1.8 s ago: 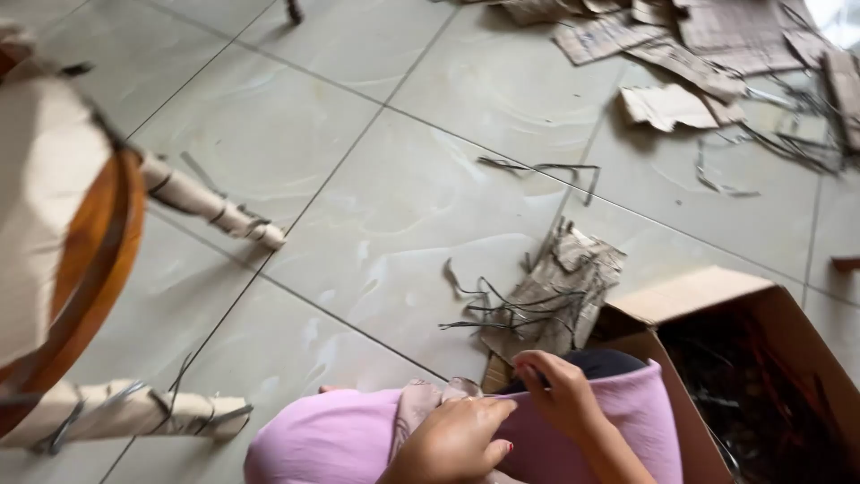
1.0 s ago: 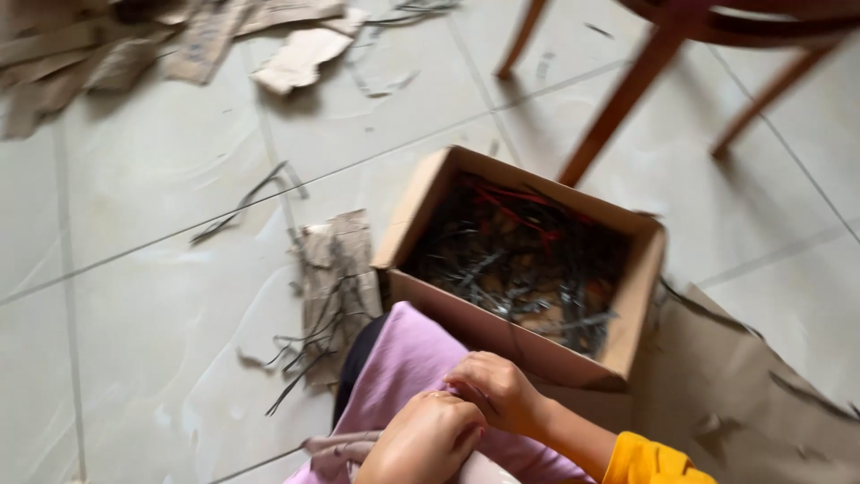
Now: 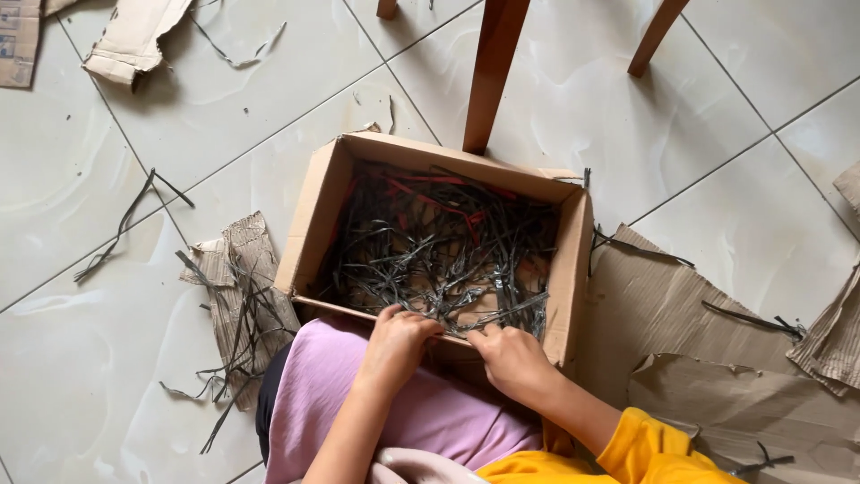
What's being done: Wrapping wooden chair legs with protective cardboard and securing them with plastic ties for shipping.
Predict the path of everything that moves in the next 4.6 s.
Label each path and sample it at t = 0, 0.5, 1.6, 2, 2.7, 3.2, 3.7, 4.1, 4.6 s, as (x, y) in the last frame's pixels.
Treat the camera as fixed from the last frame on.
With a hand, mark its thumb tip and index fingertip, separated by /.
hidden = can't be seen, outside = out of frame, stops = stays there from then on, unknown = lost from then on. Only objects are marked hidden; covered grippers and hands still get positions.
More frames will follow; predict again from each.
open cardboard box of ties: (437, 249) (493, 281) (584, 303) (580, 310) (560, 322) (542, 316) stops
polished wooden chair with bare seat: (504, 40) (504, 40) (504, 40) (504, 40) (504, 40) (504, 40) outside outside outside
left hand: (431, 341)/(440, 330) (445, 344)/(455, 336) (459, 314)/(431, 271) (468, 336)/(442, 278) (458, 267)/(409, 241) (462, 248)/(412, 225) (460, 247)/(411, 224) (455, 248)/(403, 228) (410, 263)/(351, 233)
right hand: (495, 349)/(480, 338) (532, 400)/(526, 394) (437, 282)/(440, 273) (467, 293)/(455, 275) (441, 279)/(445, 247) (410, 162)/(451, 116) (405, 132)/(407, 123) (390, 162)/(391, 162) (353, 204)/(362, 189)

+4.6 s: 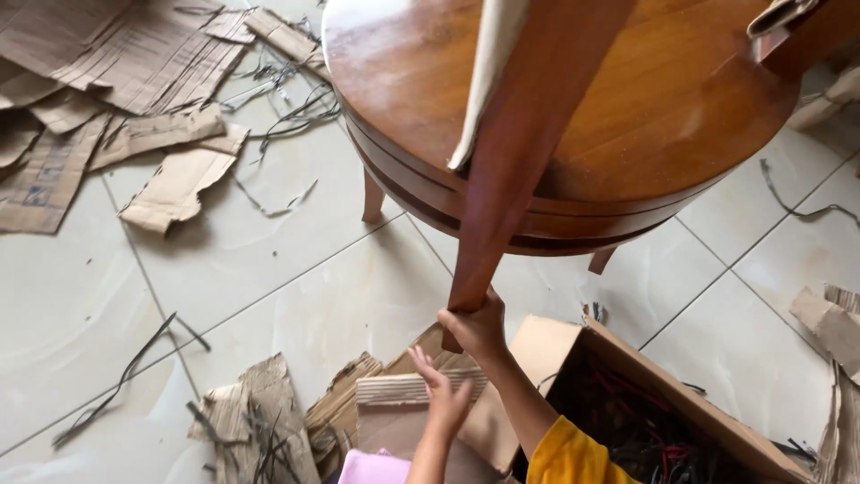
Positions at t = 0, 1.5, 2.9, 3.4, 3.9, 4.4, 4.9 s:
polished wooden chair with bare seat: (558, 94) (446, 119) (249, 136) (90, 193) (34, 253) outside outside
left hand: (468, 385)/(409, 351) (387, 376)/(369, 371) (277, 417)/(252, 427) outside outside outside outside
right hand: (445, 315)/(455, 301) (529, 321)/(599, 292) (436, 303)/(451, 295) (334, 362)/(348, 350) (306, 422)/(315, 402) outside/(250, 469) outside

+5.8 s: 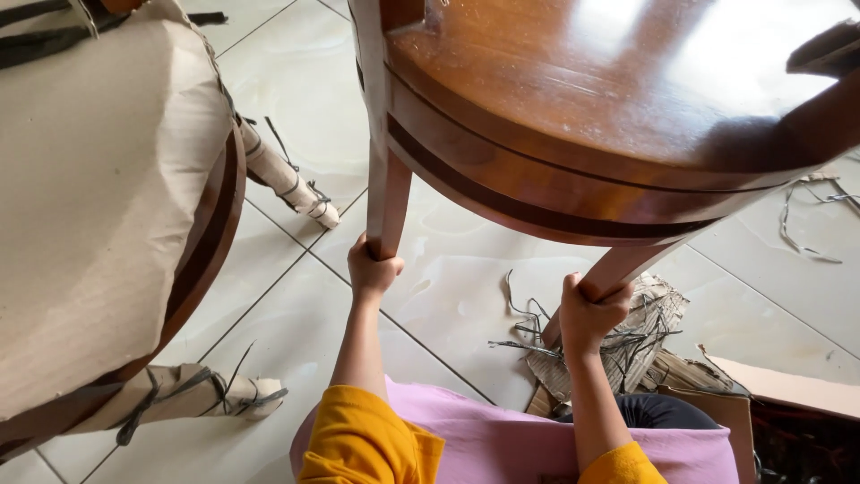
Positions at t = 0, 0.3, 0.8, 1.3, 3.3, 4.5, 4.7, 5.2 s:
polished wooden chair with bare seat: (605, 94) (600, 89) (572, 108) (578, 100) (383, 127) stops
chair with cardboard-wrapped seat and legs: (94, 222) (94, 222) (94, 222) (94, 222) (147, 267) outside outside outside
left hand: (396, 270)/(383, 235) (398, 268)/(391, 237) (406, 263)/(396, 248) (407, 260)/(394, 240) (240, 397)/(211, 393) (250, 457)/outside (285, 394)/(191, 434) (264, 353)/(219, 364)
right hand: (580, 278)/(600, 289) (581, 274)/(600, 284) (578, 257)/(600, 280) (568, 264)/(608, 262) (203, 435)/(226, 455) (286, 338)/(279, 316) (296, 300)/(308, 255) (300, 283)/(298, 252)

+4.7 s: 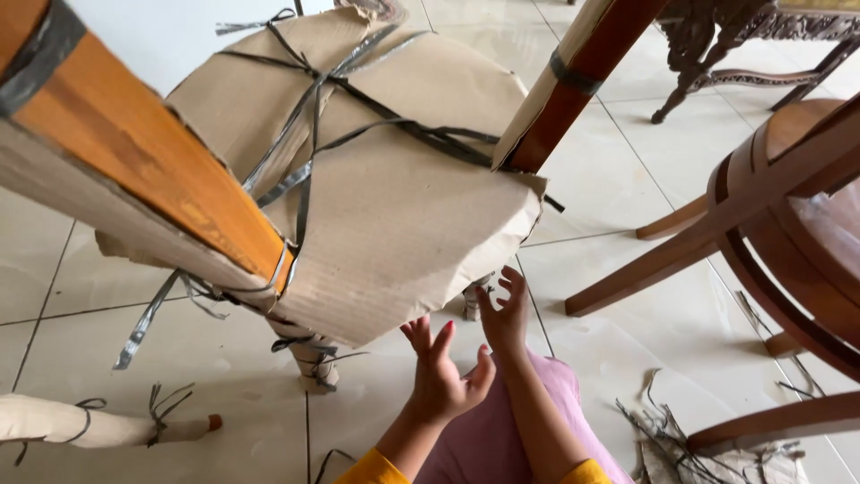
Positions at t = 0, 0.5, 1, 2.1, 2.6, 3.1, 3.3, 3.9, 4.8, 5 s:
polished wooden chair with bare seat: (800, 235) (800, 235) (800, 235) (777, 249) (759, 248) (794, 262) (808, 260) (786, 274) (819, 310) (811, 311)
chair with cardboard-wrapped seat and legs: (356, 181) (357, 180) (334, 173) hidden hidden (485, 371) stops
left hand: (477, 346)/(443, 323) (474, 310)/(444, 296) (428, 331)/(368, 298) (622, 442)/(659, 448) (570, 454)/(588, 415) (559, 461)/(571, 413) (556, 470)/(574, 417) outside/(585, 468) outside outside
right hand: (476, 294)/(505, 270) (473, 285)/(488, 264) (447, 323)/(470, 295) (625, 428)/(658, 426) (628, 423)/(638, 421) (638, 419)/(652, 421) (633, 416)/(647, 418) (580, 408)/(597, 403) (577, 398)/(597, 395) (572, 397)/(595, 394)

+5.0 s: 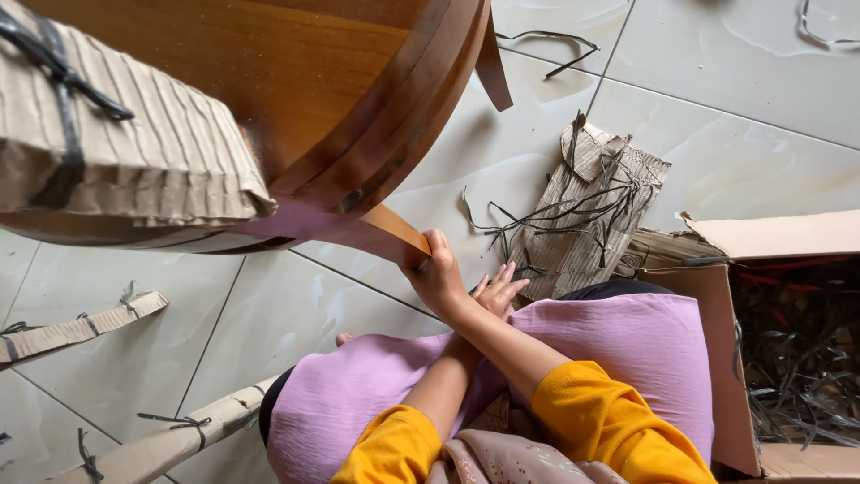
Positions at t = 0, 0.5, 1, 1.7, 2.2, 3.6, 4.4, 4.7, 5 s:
polished wooden chair with bare seat: (242, 87) (257, 92) (312, 92) stops
corrugated cardboard strip: (562, 204) (562, 204) (562, 204) (562, 204) (555, 189) (489, 209) (408, 262) (410, 252) (411, 247)
gray plastic tie: hidden hidden hidden hidden (514, 175) (566, 174) (474, 276) (465, 252) (459, 253)
left hand: (507, 307)/(528, 282) (506, 305)/(527, 280) (491, 290)/(497, 262) (491, 259)/(486, 243) (506, 221)/(497, 201) (487, 277)/(470, 254) (329, 274)/(296, 251) (329, 237)/(305, 235) (327, 229)/(300, 230)
right hand: (405, 263)/(416, 241) (395, 262)/(414, 240) (416, 283)/(431, 230) (517, 225)/(515, 205) (511, 192)/(539, 177) (543, 213)/(558, 168) (413, 265)/(421, 260) (403, 235)/(413, 231) (400, 226)/(406, 206)

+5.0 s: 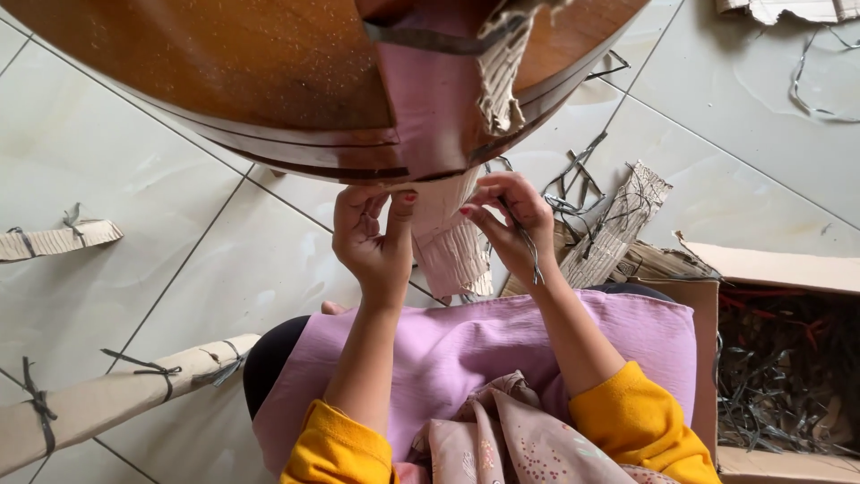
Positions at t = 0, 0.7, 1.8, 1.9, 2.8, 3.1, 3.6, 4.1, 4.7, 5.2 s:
corrugated cardboard strip: (446, 231) (451, 230) (465, 282) (497, 321) (529, 300) (498, 279) (465, 243) (453, 229) (433, 250) (428, 248)
gray plastic tie: (524, 239) (575, 258) hidden hidden hidden hidden hidden hidden hidden hidden
gray plastic tie: hidden hidden (497, 201) (497, 201) (546, 163) (565, 150) (549, 154) (541, 163) (453, 207) (335, 212)
left hand: (415, 189)/(388, 185) (411, 195)/(388, 197) (459, 273)/(442, 258) (492, 307)/(492, 287) (517, 308)/(529, 295) (477, 301)/(486, 278) (430, 225)/(415, 221) (412, 207)/(402, 208) (394, 214)/(397, 186) (380, 182)/(399, 212)
right hand: (469, 204)/(478, 186) (526, 215)/(520, 210) (531, 276)/(522, 275) (515, 289)/(495, 282) (509, 223)/(508, 222) (517, 203)/(513, 196) (491, 209)/(496, 184) (493, 194)/(503, 178) (431, 225)/(433, 179) (417, 208)/(442, 176)

